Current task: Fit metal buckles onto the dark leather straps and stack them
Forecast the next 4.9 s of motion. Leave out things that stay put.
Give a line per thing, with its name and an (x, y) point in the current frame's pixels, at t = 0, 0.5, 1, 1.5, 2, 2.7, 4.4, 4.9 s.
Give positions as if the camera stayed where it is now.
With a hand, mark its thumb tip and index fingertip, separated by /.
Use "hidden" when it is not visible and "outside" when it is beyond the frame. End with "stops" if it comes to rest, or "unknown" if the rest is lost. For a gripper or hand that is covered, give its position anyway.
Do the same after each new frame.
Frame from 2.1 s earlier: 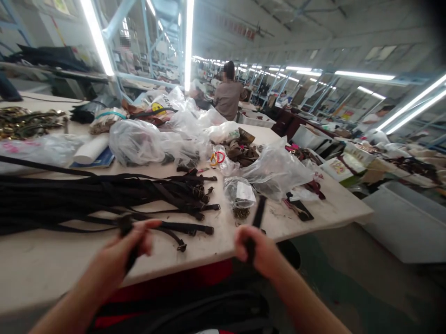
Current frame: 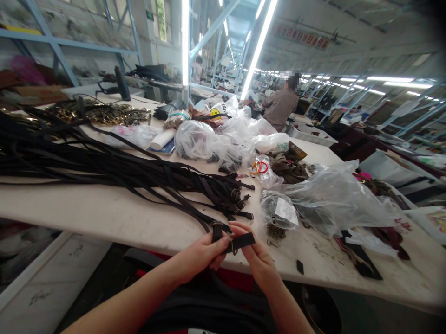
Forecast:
dark strap with slider buckle: (223, 238) (222, 235) (230, 239) (233, 252) (245, 270) (227, 251) (184, 329) hidden
left hand: (231, 238)/(229, 254) (220, 236)/(225, 236) (219, 240)/(222, 239) (234, 247)/(227, 249) (238, 270)/(231, 265) (240, 262)/(235, 264) unknown
right hand: (242, 244)/(231, 235) (232, 235)/(227, 248) (239, 229)/(229, 231) (239, 249)/(232, 252) (274, 286)/(261, 288) (242, 258)/(235, 250) outside unknown

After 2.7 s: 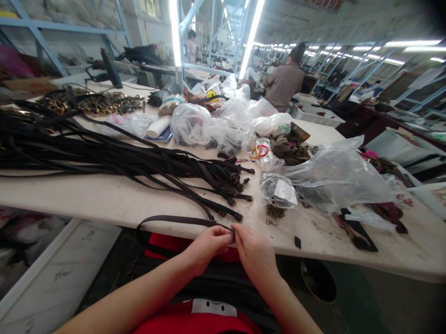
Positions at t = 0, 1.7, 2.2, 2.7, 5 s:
dark strap with slider buckle: (224, 228) (190, 295) hidden hidden hidden
dark strap with slider buckle: hidden hidden hidden (201, 164) (169, 193)
right hand: (239, 234)/(232, 227) outside/(278, 317) unknown

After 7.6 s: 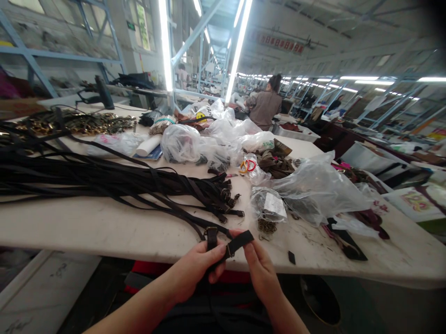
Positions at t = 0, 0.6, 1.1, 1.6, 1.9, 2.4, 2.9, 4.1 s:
dark strap with slider buckle: (219, 247) (225, 242) (226, 245) (230, 250) (231, 256) (233, 264) (234, 266) (221, 254)
small metal buckle ring: (229, 250) (260, 305) (260, 300) (257, 286) hidden hidden hidden hidden
left hand: (229, 244)/(228, 256) (221, 243)/(226, 239) (212, 243)/(223, 233) (228, 249)/(223, 247) (233, 251)/(225, 254) (238, 261)/(237, 259) (235, 268)/(229, 267) (233, 265)/(229, 268)
right hand: (244, 247)/(234, 243) (235, 241)/(232, 252) (233, 241)/(231, 252) (238, 244)/(231, 246) (234, 254)/(229, 256) (239, 264)/(232, 269) (241, 264)/(236, 260) (238, 265)/(232, 258)

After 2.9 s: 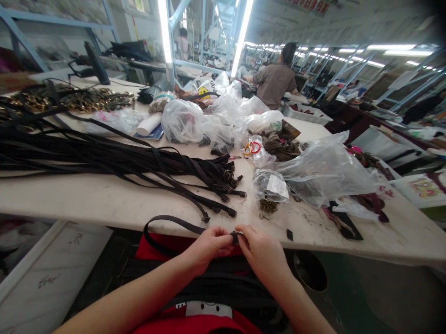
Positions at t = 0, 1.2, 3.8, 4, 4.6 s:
dark strap with slider buckle: (234, 238) (222, 227) hidden hidden hidden
dark strap with slider buckle: hidden hidden (195, 168) (199, 169) (195, 189)
left hand: (235, 240)/(229, 239) (233, 237)/(230, 239) (205, 172)/(205, 174) (208, 170)/(208, 173) (195, 183)/(192, 186)

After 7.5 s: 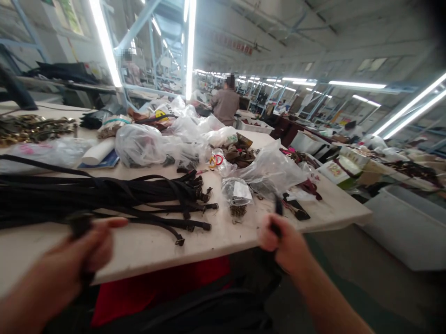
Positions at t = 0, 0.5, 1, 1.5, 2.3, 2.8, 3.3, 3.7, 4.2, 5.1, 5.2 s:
dark strap with slider buckle: (84, 239) (187, 226) (193, 230) (191, 232) (196, 244) (195, 247) (199, 245) (196, 246) (195, 247) (187, 241) (187, 242)
small metal buckle ring: hidden hidden (244, 206) (214, 220) (217, 229) (215, 235) (217, 238) hidden hidden (208, 240) (209, 238)
left hand: (121, 227)/(131, 228) (196, 222)/(193, 225) (201, 228)/(199, 233) (199, 228)/(202, 234) (201, 238)/(202, 245) (201, 242)/(197, 254) (200, 239)/(195, 248) (205, 241)/(202, 253) (207, 243)/(201, 254) (196, 237)/(194, 241) (196, 239)/(195, 245)
right hand: (270, 216)/(270, 230) (237, 207)/(233, 208) (244, 206)/(246, 210) (219, 220)/(221, 221) (223, 238)/(223, 239) (220, 239)/(222, 239) (218, 233)/(221, 238) (216, 224)/(218, 227) (218, 222)/(210, 225) (211, 237)/(210, 240) (211, 234)/(211, 236)

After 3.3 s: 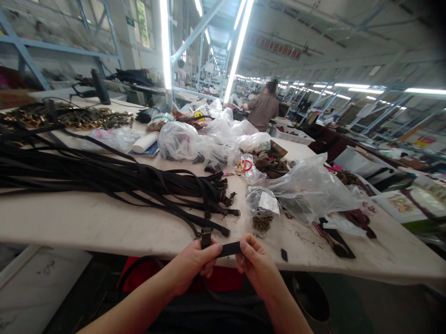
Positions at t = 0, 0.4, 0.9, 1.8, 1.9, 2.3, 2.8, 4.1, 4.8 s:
dark strap with slider buckle: (222, 250) (217, 249) (216, 250) (210, 242) (209, 242) (212, 250) (211, 234) (221, 244) (234, 250)
small metal buckle ring: (241, 249) hidden hidden (230, 247) (231, 245) (222, 256) hidden hidden hidden
left hand: (223, 244)/(217, 252) (229, 248)/(223, 259) (230, 251)/(222, 260) (219, 241)/(216, 244) (219, 242)/(216, 248) (226, 250)/(217, 263) (218, 235)/(223, 235) (220, 245)/(226, 246) (236, 247)/(228, 248)
right hand: (244, 243)/(245, 249) (240, 231)/(241, 236) (243, 231)/(233, 232) (234, 245)/(232, 247) (235, 242)/(233, 243) (226, 251)/(226, 252) (245, 236)/(237, 239) (232, 240)/(223, 234) (237, 248)/(232, 249)

